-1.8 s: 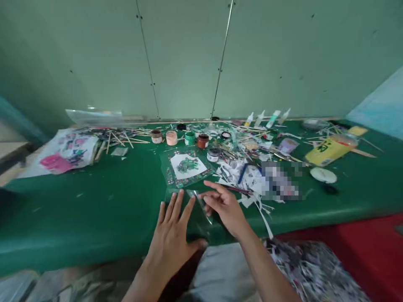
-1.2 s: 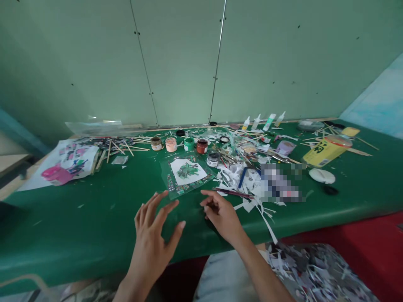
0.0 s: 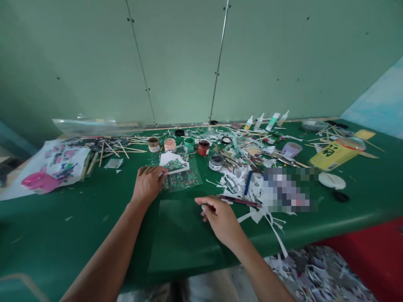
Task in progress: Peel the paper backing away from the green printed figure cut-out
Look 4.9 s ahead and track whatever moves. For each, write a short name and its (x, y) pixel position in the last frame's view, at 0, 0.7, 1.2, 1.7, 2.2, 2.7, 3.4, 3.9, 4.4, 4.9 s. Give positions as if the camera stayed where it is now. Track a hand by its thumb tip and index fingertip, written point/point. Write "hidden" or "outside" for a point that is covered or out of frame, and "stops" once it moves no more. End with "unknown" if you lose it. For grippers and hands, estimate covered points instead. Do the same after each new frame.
green printed figure on white paper backing: (173, 163) (99, 152) (136, 156) (185, 225) (184, 226) (184, 223) stops
dark red craft knife: (241, 200) hidden hidden (230, 200) (196, 206) (196, 214) (195, 215) (195, 215) (197, 215) (200, 217)
left hand: (165, 173)/(167, 174) (100, 172)/(100, 173) (128, 179)/(127, 174) (173, 241)/(188, 227) (181, 242)/(194, 229) (185, 243)/(196, 222) (184, 243)/(197, 223) unknown
right hand: (205, 205)/(193, 202) (198, 168)/(189, 155) (206, 157)/(199, 152) (236, 201)/(232, 200) (208, 209)/(198, 205) (205, 214)/(196, 213) (212, 216)/(195, 212) (214, 216)/(195, 213) (218, 217)/(198, 213) (225, 228)/(203, 216)

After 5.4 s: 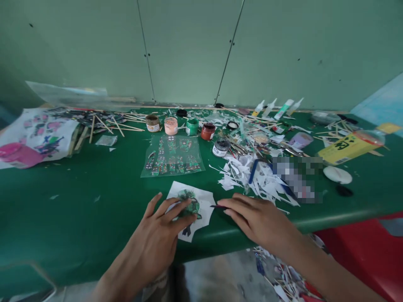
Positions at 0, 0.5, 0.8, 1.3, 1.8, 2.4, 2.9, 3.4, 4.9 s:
green printed figure on white paper backing: (188, 210) (194, 203) (196, 202) (196, 202) (198, 194) (203, 203) (203, 202) (205, 202) (208, 210)
dark red craft knife: (220, 207) hidden hidden hidden (229, 213) hidden hidden hidden hidden
left hand: (170, 226)/(197, 217) (183, 220)/(197, 219) (181, 221)/(198, 223) (183, 220)/(203, 220) (191, 215)/(206, 208) (199, 208)/(206, 199) (199, 210)/(206, 196) (197, 211)/(207, 195) (206, 211)/(212, 197)
right hand: (230, 209)/(216, 204) (216, 210)/(202, 208) (216, 211)/(203, 210) (225, 211)/(207, 206) (232, 213)/(220, 199) (230, 196)/(220, 190) (219, 196)/(207, 188) (222, 202)/(208, 188) (222, 203)/(210, 191)

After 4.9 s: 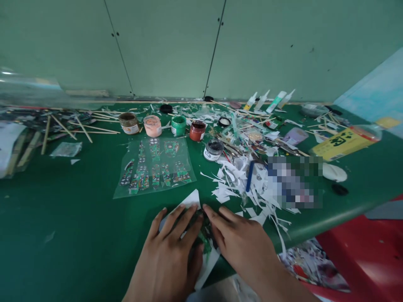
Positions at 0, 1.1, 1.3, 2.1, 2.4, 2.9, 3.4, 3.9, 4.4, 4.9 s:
left hand: (199, 238)/(206, 218) (199, 241)/(207, 218) (198, 241)/(207, 218) (202, 247)/(204, 221) stops
right hand: (218, 222)/(203, 207) (224, 229)/(207, 208) (225, 225)/(204, 207) (223, 231)/(209, 210) (222, 227)/(208, 210) (220, 227)/(207, 208) (218, 228)/(204, 209) (218, 227)/(204, 209) (224, 233)/(204, 208) (230, 231)/(205, 210)

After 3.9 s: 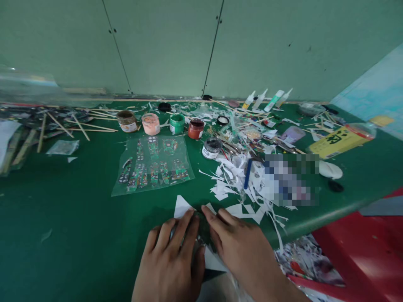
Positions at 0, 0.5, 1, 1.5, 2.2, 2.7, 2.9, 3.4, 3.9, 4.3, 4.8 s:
green printed figure on white paper backing: (203, 233) (203, 234) (203, 235) (202, 236) (197, 238) (192, 229) (188, 227) stops
dark red craft knife: hidden hidden hidden (216, 206) (205, 204) (206, 199) (208, 197) (197, 209) hidden hidden hidden
left hand: (197, 240)/(200, 219) (199, 240)/(199, 220) (198, 241)/(200, 220) (189, 243)/(198, 220) (176, 248)/(197, 225) (179, 239)/(195, 222) (166, 241)/(195, 223) stops
right hand: (216, 224)/(202, 206) (222, 229)/(202, 205) (228, 227)/(204, 207) (216, 209)/(205, 198) (210, 206)/(205, 204) (203, 206)/(201, 197) (209, 201)/(203, 194) (205, 211)/(194, 205) (203, 210)/(190, 204) (210, 212)/(192, 204) (218, 218)/(195, 203)

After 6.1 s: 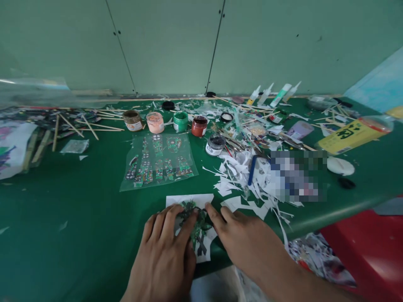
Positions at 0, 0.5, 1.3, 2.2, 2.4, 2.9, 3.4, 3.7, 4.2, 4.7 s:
green printed figure on white paper backing: (198, 225) (192, 222) (190, 215) (190, 215) (190, 216) (191, 215) (188, 217) (189, 230) (196, 231) (197, 233)
dark red craft knife: hidden (215, 200) hidden hidden hidden hidden (227, 231) (225, 221) (201, 205) hidden
left hand: (181, 240)/(197, 213) (175, 240)/(199, 220) (164, 236)/(196, 223) (164, 235)/(196, 223) (162, 237)/(195, 223) (168, 236)/(196, 226) (170, 235)/(192, 218) (183, 239)/(189, 219) (185, 237)/(193, 212) (185, 235)/(194, 212)
right hand: (229, 225)/(207, 204) (210, 203)/(208, 189) (210, 218)/(196, 208) (216, 215)/(198, 207) (219, 216)/(200, 207) (224, 232)/(204, 210) (236, 240)/(221, 222) (225, 223)/(216, 208) (205, 203)/(204, 204) (203, 203)/(203, 204)

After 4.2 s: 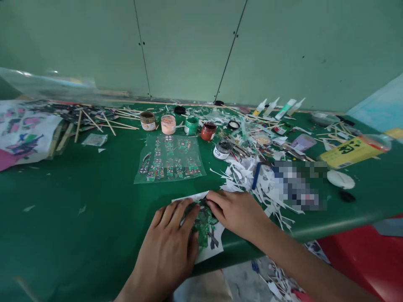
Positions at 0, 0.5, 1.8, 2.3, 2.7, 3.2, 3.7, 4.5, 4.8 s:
green printed figure on white paper backing: (203, 225) (204, 226) (204, 225) (204, 225) (202, 230) (201, 227) (188, 202) stops
dark red craft knife: (207, 202) hidden hidden hidden hidden (211, 196) (204, 205) (203, 210) hidden
left hand: (192, 229)/(200, 207) (192, 227)/(201, 207) (190, 226)/(200, 207) (192, 227)/(200, 206) (192, 227)/(199, 207) (185, 229)/(198, 208) (182, 215)/(195, 211) (180, 218)/(199, 216) (180, 218)/(198, 216)
right hand: (211, 200)/(210, 202) (210, 200)/(209, 202) (210, 196)/(206, 196) (219, 205)/(208, 203) (216, 210)/(208, 205) (217, 201)/(217, 202) (211, 207)/(210, 208) (210, 212)/(209, 213) (214, 213)/(208, 213)

